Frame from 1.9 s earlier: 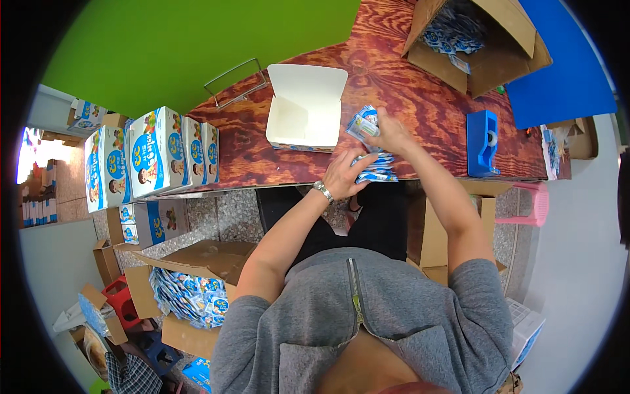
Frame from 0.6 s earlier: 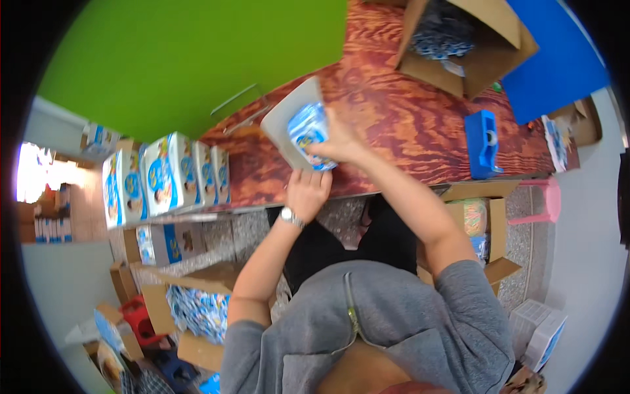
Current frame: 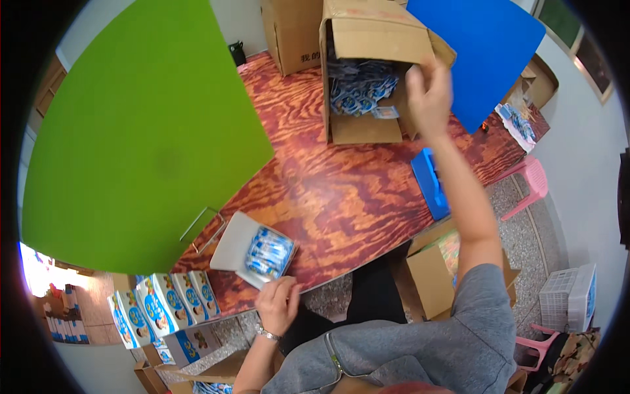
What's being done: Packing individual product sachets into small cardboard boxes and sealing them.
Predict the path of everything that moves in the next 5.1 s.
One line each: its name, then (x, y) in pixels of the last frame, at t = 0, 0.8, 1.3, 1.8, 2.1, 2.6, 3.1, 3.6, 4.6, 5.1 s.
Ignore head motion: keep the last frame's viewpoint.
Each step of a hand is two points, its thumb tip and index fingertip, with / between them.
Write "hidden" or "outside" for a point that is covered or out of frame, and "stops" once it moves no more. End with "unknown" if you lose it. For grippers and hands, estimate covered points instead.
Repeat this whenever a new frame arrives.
large brown cardboard carton: (379, 64) (361, 69) (372, 81) (394, 124) (394, 137) (388, 153) (400, 125) (488, 122) (535, 382) (513, 315)
left hand: (295, 283)/(294, 276) (274, 53)/(292, 48) (281, 121)/(288, 100) (297, 199)/(303, 187) (287, 197)/(298, 180) (287, 195)/(288, 180) (281, 170)/(286, 147) (313, 13)/outside (499, 229)/(509, 212) (354, 246)/(359, 228)
right hand: (405, 73)/(416, 61) (418, 41)/(417, 39) (443, 107)/(442, 88) (445, 168)/(467, 136) (440, 159)/(464, 134) (435, 154)/(460, 131) (455, 116)/(498, 100) (534, 132)/(571, 125) (498, 387)/(500, 384) (486, 330)/(482, 322)

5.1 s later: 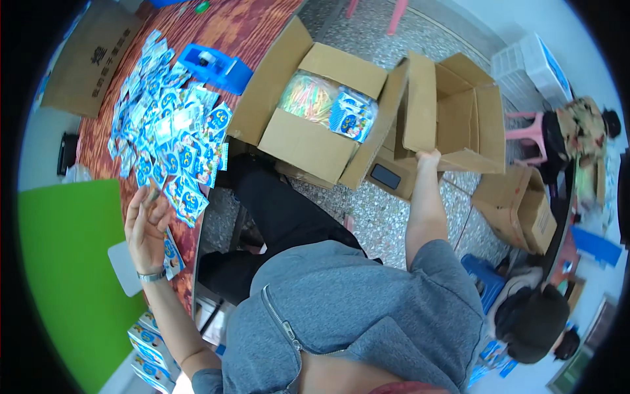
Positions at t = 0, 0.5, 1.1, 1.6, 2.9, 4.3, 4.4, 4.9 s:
large brown cardboard carton: (453, 113) (427, 113) (427, 113) (427, 113) hidden hidden hidden hidden
left hand: (143, 209)/(145, 188) (211, 249)/(214, 237) (295, 252)/(289, 236) (326, 264)/(322, 247) (247, 290)/(242, 289) (260, 298)/(255, 290) stops
right hand: (438, 145)/(428, 138) (375, 153)/(367, 164) (258, 202)/(257, 198) (257, 222)/(257, 221) (262, 226)/(257, 221) (264, 197)/(257, 186) (266, 211)/(256, 203) (265, 205)/(261, 198)

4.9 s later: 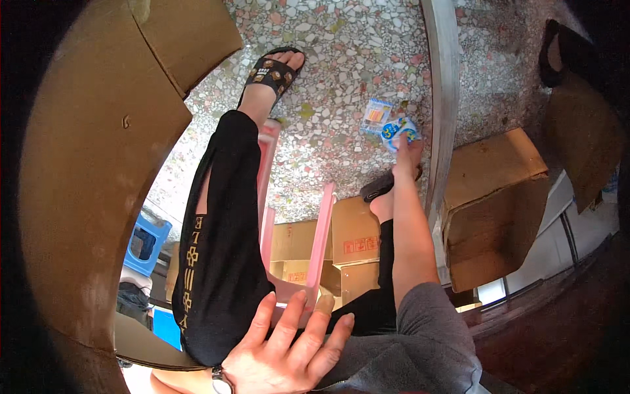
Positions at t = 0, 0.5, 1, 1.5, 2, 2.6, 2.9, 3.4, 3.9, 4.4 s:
bunch of blue sachets: (399, 132) (380, 121) (369, 179) (360, 361) outside (483, 384) (481, 370) (475, 391) (466, 384) (465, 387)
left hand: (322, 348)/(344, 321) (328, 348)/(354, 323) (311, 329)/(314, 311) (295, 295)/(334, 262) (315, 272)/(335, 221) (370, 288)/(395, 266) (380, 354)/(404, 345) (471, 354)/(511, 359) (468, 354)/(484, 357) (462, 355)/(485, 360)
right hand: (401, 134)/(411, 136) (385, 120)/(406, 117) (373, 168)/(386, 158) (349, 340)/(358, 327) (410, 390)/(424, 382) (483, 350)/(502, 352) (484, 339)/(499, 336) (472, 348)/(501, 362) (451, 348)/(470, 353) (490, 338)/(503, 341)

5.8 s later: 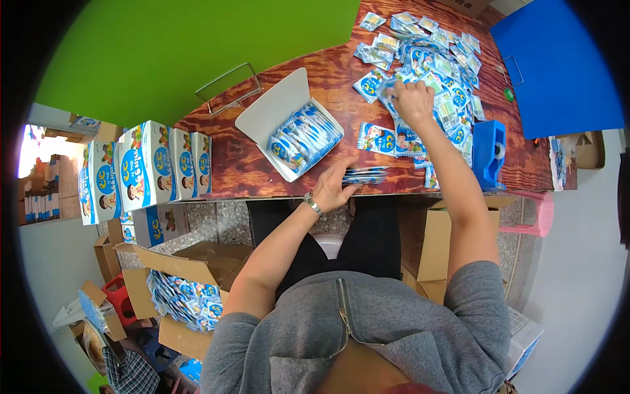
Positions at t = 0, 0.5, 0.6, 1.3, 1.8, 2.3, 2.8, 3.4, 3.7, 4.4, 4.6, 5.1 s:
bunch of blue sachets: (396, 91) (395, 84) (396, 90) (371, 143) (365, 92) (362, 87) (315, 89) (357, 152) (364, 153) hidden hidden hidden
left hand: (358, 183)/(354, 157) (356, 184)/(354, 156) (358, 184)/(356, 156) (358, 184)/(351, 153) (358, 184)/(351, 154) (359, 184)/(352, 157) (358, 187)/(350, 159) (356, 188)/(349, 161) (354, 190)/(348, 162) (360, 190)/(368, 160) (364, 187)/(370, 162) (361, 191)/(367, 166)
right hand: (395, 99)/(403, 88) (390, 94)/(393, 79) (384, 95)/(390, 85) (379, 152)/(374, 125) (377, 95)/(366, 82) (373, 92)/(366, 78) (314, 100)/(314, 79) (367, 163)/(355, 130) (374, 166)/(368, 135) (390, 147)/(390, 138) (402, 117)/(424, 101) (438, 120)/(447, 108)

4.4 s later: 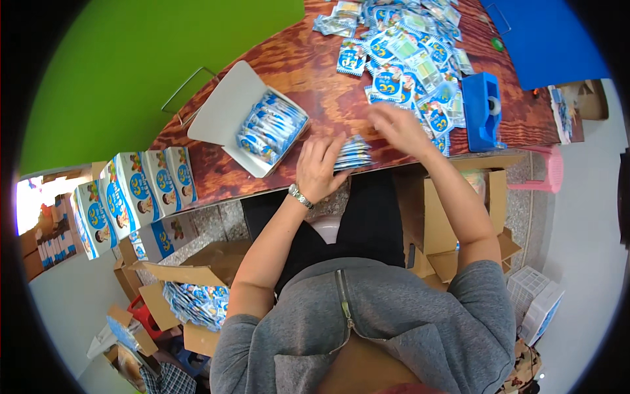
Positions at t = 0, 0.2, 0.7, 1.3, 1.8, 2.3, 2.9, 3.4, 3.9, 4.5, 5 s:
bunch of blue sachets: (352, 154) (356, 153) (352, 156) (353, 157) (352, 156) (351, 157) (349, 156) (347, 154) (342, 147) (279, 124) (271, 120)
bunch of blue sachets: hidden hidden (425, 76) (412, 34) (378, 41) (351, 49) (332, 45) (336, 118) hidden hidden hidden
left hand: (346, 170)/(346, 138) (350, 166)/(350, 139) (347, 171)/(348, 144) (346, 174)/(347, 147) (343, 174)/(346, 147) (347, 175)/(349, 147) (348, 173)/(349, 145) (349, 168)/(323, 127) (327, 172)/(323, 140) (292, 171)/(289, 165) (304, 164)/(276, 125)
right hand: (371, 119)/(370, 110) (383, 84)/(405, 64) (425, 82)/(433, 68) (416, 49)/(417, 31) (390, 45)/(383, 33) (348, 41)/(362, 39) (329, 55)/(340, 38) (339, 136)/(330, 106) (360, 156)/(343, 119) (284, 139)/(268, 97) (284, 141)/(270, 101)

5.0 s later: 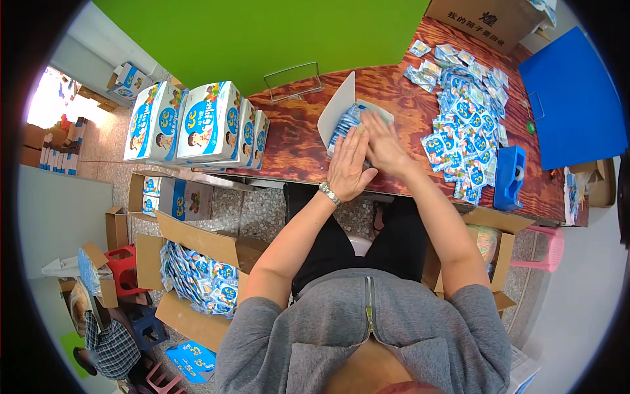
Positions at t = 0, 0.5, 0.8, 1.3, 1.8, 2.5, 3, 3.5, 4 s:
small white and blue product box: (354, 123) (353, 121) (367, 140) (372, 155) (374, 162) (372, 170) (371, 163) (371, 160) (371, 157)
bunch of blue sachets: (359, 128) (366, 128) (377, 150) (379, 169) hidden hidden hidden hidden hidden
left hand: (377, 171)/(368, 132) (384, 155)/(376, 124) (390, 180)/(395, 144) (378, 200)/(401, 166) (371, 201)/(398, 177) (353, 181)/(356, 147) (359, 195)/(367, 157) (353, 184)/(368, 160) (354, 179)/(368, 159)
right hand: (358, 150)/(359, 114) (385, 122)/(380, 102) (400, 158)/(395, 133) (408, 171)/(398, 168) (365, 129)/(345, 140) (377, 186)/(350, 151) (370, 188)/(371, 148) (386, 188)/(371, 163) (385, 182)/(370, 160)

